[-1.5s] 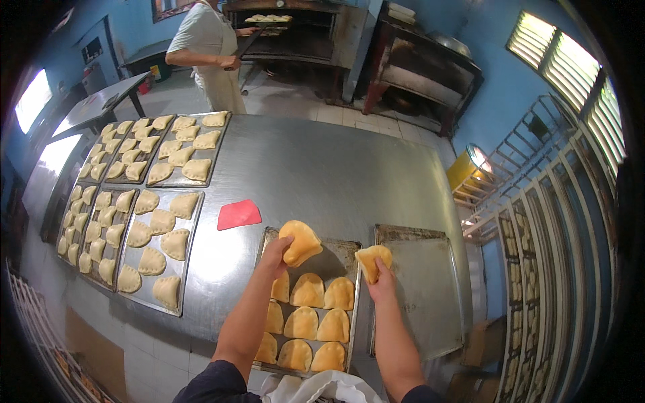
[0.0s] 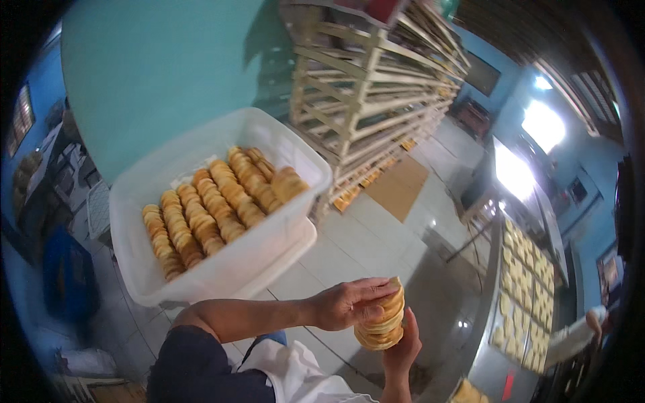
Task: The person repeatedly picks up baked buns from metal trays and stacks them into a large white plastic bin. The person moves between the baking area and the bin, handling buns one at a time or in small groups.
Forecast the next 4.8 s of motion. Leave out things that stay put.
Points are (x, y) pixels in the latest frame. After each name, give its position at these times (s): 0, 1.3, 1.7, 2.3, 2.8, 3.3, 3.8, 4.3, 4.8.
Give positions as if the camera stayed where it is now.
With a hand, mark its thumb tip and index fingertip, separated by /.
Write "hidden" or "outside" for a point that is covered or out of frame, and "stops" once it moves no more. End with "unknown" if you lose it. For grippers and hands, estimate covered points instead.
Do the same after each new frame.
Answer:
metal baking tray: (468, 394) (468, 394) (468, 394) outside outside outside stops
stack of baked buns: (381, 315) (265, 171) hidden hidden hidden hidden hidden hidden hidden
left hand: (381, 313)/(394, 288) (268, 158)/(267, 162) (290, 111)/(290, 111) (413, 331)/(412, 330) outside outside outside outside outside
right hand: (380, 330)/(406, 311) (316, 183)/(316, 178) (414, 365)/(414, 365) outside outside outside outside outside outside

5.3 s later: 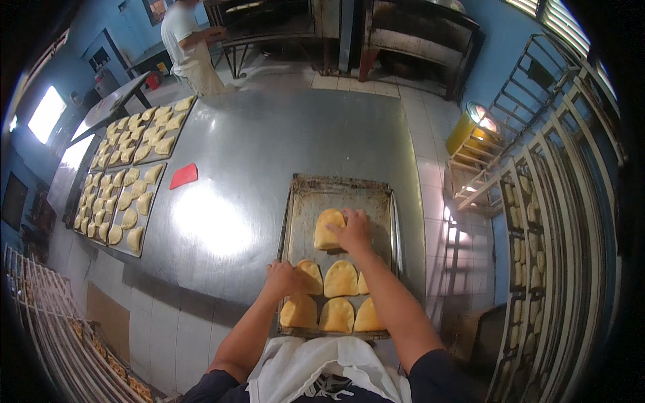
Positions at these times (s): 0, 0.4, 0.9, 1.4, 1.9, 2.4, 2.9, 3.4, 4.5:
stack of baked buns: (329, 230) (332, 229) (332, 229) (332, 229) (332, 229) (332, 229) (332, 229) (332, 229) (348, 219)
golden baked bun: (307, 277) (278, 267) (296, 264) (339, 273) (327, 266) hidden hidden hidden hidden
golden baked bun: (363, 283) (363, 283) (363, 283) (372, 271) (393, 268) (330, 270) (328, 272) hidden hidden
golden baked bun: (298, 312) (298, 312) (323, 290) hidden hidden hidden hidden hidden hidden
golden baked bun: (337, 315) (337, 315) (337, 315) (337, 315) (337, 315) (337, 315) (343, 313) (324, 271) hidden
golden baked bun: (369, 316) (369, 316) (369, 316) (369, 316) (369, 316) (369, 316) (368, 311) (338, 266) hidden
left hand: (299, 274)/(289, 267) (276, 269)/(276, 268) (287, 266)/(291, 260) (333, 270)/(322, 265) (326, 264)/(316, 256) (314, 268)/(311, 272) (343, 319)/(329, 304) (317, 256)/(323, 253) (316, 204)/(325, 220)
right hand: (331, 225)/(347, 208) (339, 299)/(342, 276) (324, 301)/(329, 281) (367, 272)/(385, 253) (390, 265)/(401, 256) (333, 267)/(347, 251) (364, 315)/(380, 301) (337, 263)/(348, 249) (356, 213)/(349, 215)

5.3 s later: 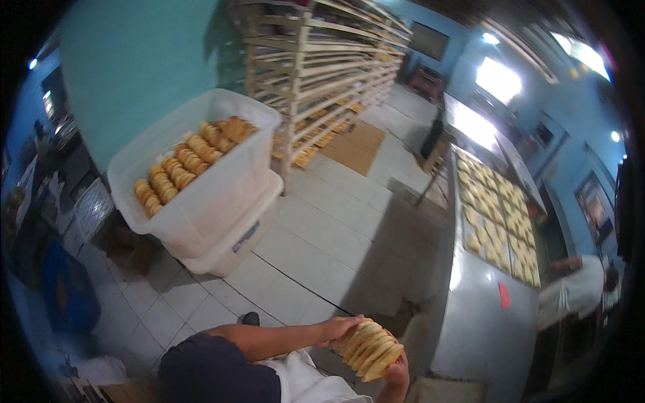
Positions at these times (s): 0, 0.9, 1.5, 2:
stack of baked buns: (369, 350) (215, 103) (219, 129) (219, 125)
left hand: (363, 316)/(367, 328) (214, 89)/(210, 90) (212, 113)/(211, 120) (208, 119)/(206, 121)
right hand: (393, 367)/(383, 332) (225, 108)/(226, 104) (228, 133)/(231, 129) (283, 141)/(284, 139)

